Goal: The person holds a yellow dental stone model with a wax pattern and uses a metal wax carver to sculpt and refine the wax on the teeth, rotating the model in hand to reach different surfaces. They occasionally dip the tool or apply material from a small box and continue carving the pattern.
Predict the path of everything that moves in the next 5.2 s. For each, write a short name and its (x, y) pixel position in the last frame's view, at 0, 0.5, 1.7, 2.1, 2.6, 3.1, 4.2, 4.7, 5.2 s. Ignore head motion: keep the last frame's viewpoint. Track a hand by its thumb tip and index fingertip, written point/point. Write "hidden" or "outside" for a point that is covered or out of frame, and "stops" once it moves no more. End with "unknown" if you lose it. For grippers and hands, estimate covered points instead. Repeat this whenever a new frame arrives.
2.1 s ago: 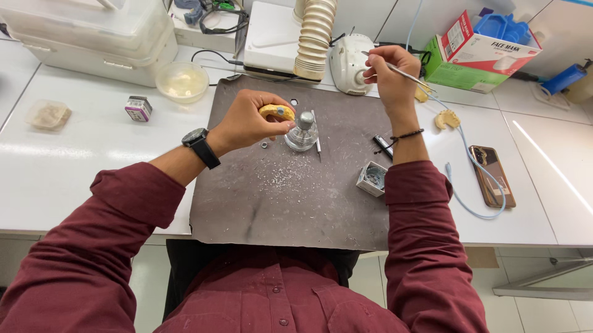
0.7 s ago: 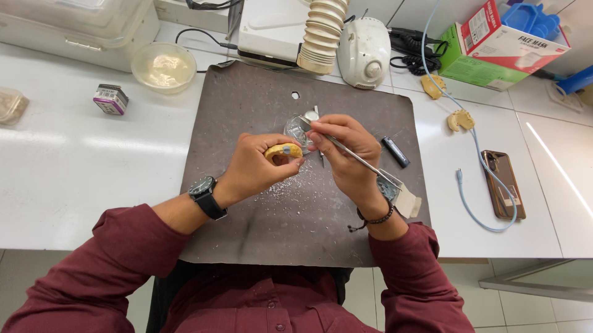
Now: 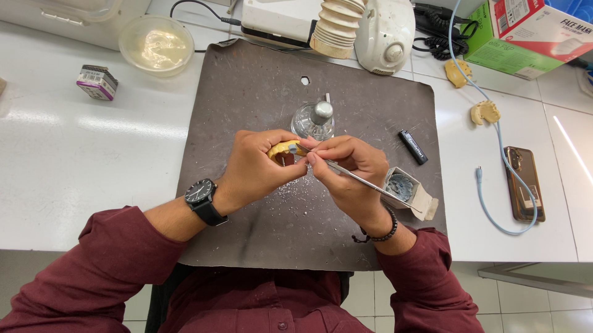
yellow dental stone model with blue wax: (286, 148) (285, 152) (288, 157) (285, 159) (285, 161) (285, 161) (285, 164) stops
metal wax carver: (357, 179) (356, 188) (357, 195) (360, 198) (357, 198) (357, 197) (356, 195) (364, 188) (365, 187)
left hand: (310, 160)/(309, 143) (310, 161)/(307, 148) (294, 158)/(302, 134) (310, 166)/(306, 147) (307, 167)/(302, 148) (307, 168)/(304, 149) (306, 166)/(301, 147) (309, 178)/(300, 163) (310, 179)/(298, 166)
right hand: (313, 157)/(320, 156) (308, 161)/(317, 161) (309, 165)/(318, 168) (308, 165)/(319, 170) (306, 165)/(314, 168) (304, 165)/(313, 169) (304, 166)/(311, 170) (310, 166)/(320, 172) (311, 166)/(319, 172)

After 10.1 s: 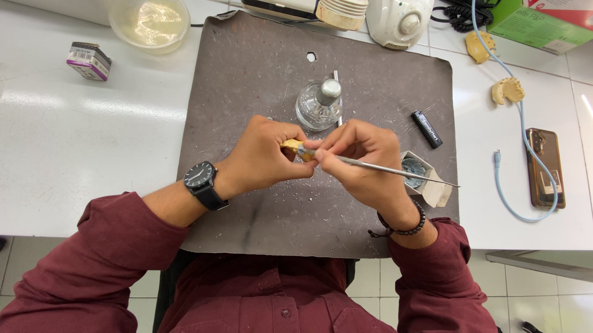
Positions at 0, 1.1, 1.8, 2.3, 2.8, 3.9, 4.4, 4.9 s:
metal wax carver: (381, 168) (391, 136) (378, 142) (377, 139) (379, 141) (372, 164) (369, 165) (370, 160)
left hand: (315, 165)/(304, 153) (323, 154)/(308, 140) (321, 159)/(304, 146) (320, 161)/(302, 148) (320, 161)/(302, 148) (317, 142)/(312, 128) stops
right hand: (321, 151)/(334, 156) (347, 116)/(339, 124) (324, 138)/(332, 136) (321, 140)/(331, 139) (323, 140)/(335, 140) (316, 141)/(327, 139) (312, 143)/(320, 139) (313, 144)/(322, 142)

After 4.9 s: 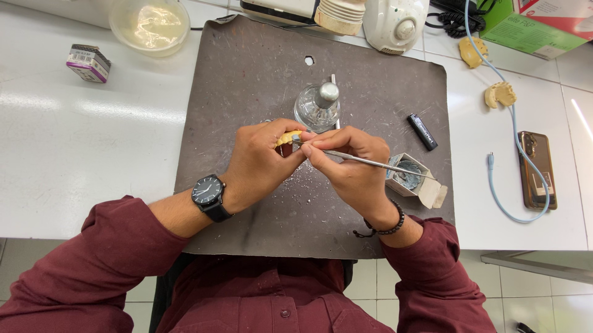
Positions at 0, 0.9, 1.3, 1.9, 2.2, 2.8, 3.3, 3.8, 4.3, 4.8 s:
yellow dental stone model with blue wax: (289, 139) (297, 145) (295, 147) (273, 103) (263, 101) (243, 104) (301, 226) (237, 74) (232, 67) (234, 73)
metal wax carver: (365, 161) (405, 146) (418, 160) (378, 109) (378, 110) (366, 114) stops
small blue-grey wax crown: (269, 119) (269, 119) (269, 119) (269, 119) (269, 119) (269, 119) (269, 119) (267, 118) (299, 140) (338, 140)
left hand: (313, 147)/(306, 131) (322, 163)/(315, 134) (304, 151)/(302, 134) (262, 126)/(276, 105) (254, 123)/(267, 98) (236, 116)/(242, 90) (286, 262)/(297, 219) (228, 69)/(235, 59) (222, 62)/(231, 53) (225, 68)/(233, 61)
right hand: (310, 145)/(318, 143) (394, 117)/(340, 125) (393, 117)/(351, 109) (356, 105)/(370, 106) (356, 102)/(368, 105) (365, 96)/(383, 95) (367, 94)/(380, 96) (274, 145)/(264, 122) (313, 134)/(299, 115) (348, 134)/(337, 116)

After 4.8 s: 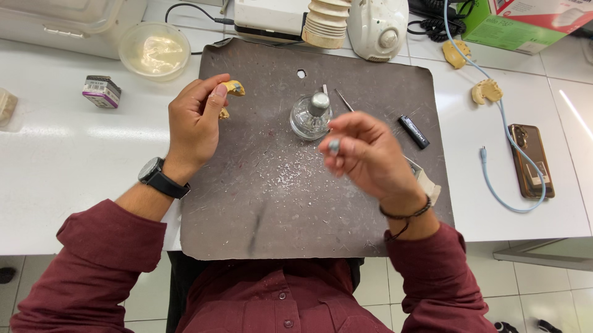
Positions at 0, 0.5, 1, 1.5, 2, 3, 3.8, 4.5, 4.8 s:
yellow dental stone model with blue wax: (232, 91) (239, 97) (241, 109) (265, 129) (269, 137) (277, 152) stops
metal wax carver: (350, 108) (350, 108) (350, 108) (361, 121) (385, 123) (350, 184) (354, 165) (352, 186) (391, 155)
small blue-grey wax crown: (334, 146) (375, 93) stops
left hand: (223, 87)/(230, 79) (231, 94)/(238, 85) (232, 98)/(251, 95) (250, 120)/(271, 115) (253, 127)/(277, 121) (276, 161)/(279, 132) (286, 181)/(291, 131) (287, 177)/(295, 146) (281, 174)/(293, 140)
right hand: (345, 139)/(333, 124) (370, 89)/(378, 85) (401, 88)/(410, 82) (373, 139)/(376, 134) (342, 124)/(340, 116) (303, 163)/(316, 162) (312, 152)/(318, 143) (302, 161)/(316, 160) (360, 137)/(369, 128)

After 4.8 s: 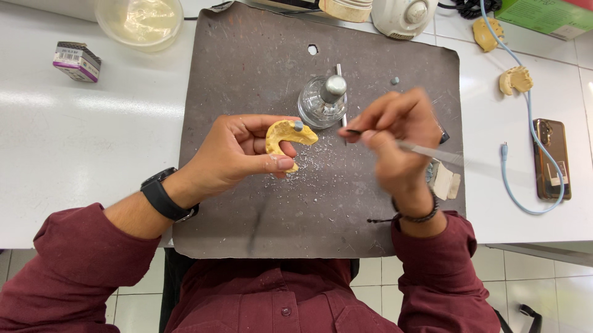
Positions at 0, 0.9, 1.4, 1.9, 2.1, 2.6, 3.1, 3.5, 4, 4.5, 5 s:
metal wax carver: (412, 148) (377, 99) stops
small blue-grey wax crown: (395, 80) (395, 80) (367, 93) (315, 134) (313, 135) (309, 135) (308, 135) (308, 135) (308, 138) stops
left hand: (285, 161)/(298, 122) (286, 167)/(302, 117) (288, 172)/(302, 123) (287, 171)/(300, 122) (288, 171)/(300, 122) (288, 171)/(301, 122) (286, 174)/(300, 122) (287, 175)/(301, 125) (282, 168)/(301, 137) (284, 163)/(302, 136) (281, 154)/(297, 143)
right hand: (375, 124)/(387, 115) (396, 90)/(396, 71) (368, 99)/(373, 85) (311, 140)/(324, 122) (311, 140)/(319, 125) (306, 144)/(312, 129) (310, 145)/(315, 126) (310, 141)/(314, 124) (304, 153)/(313, 128) (305, 156)/(311, 135) (308, 158)/(311, 135)

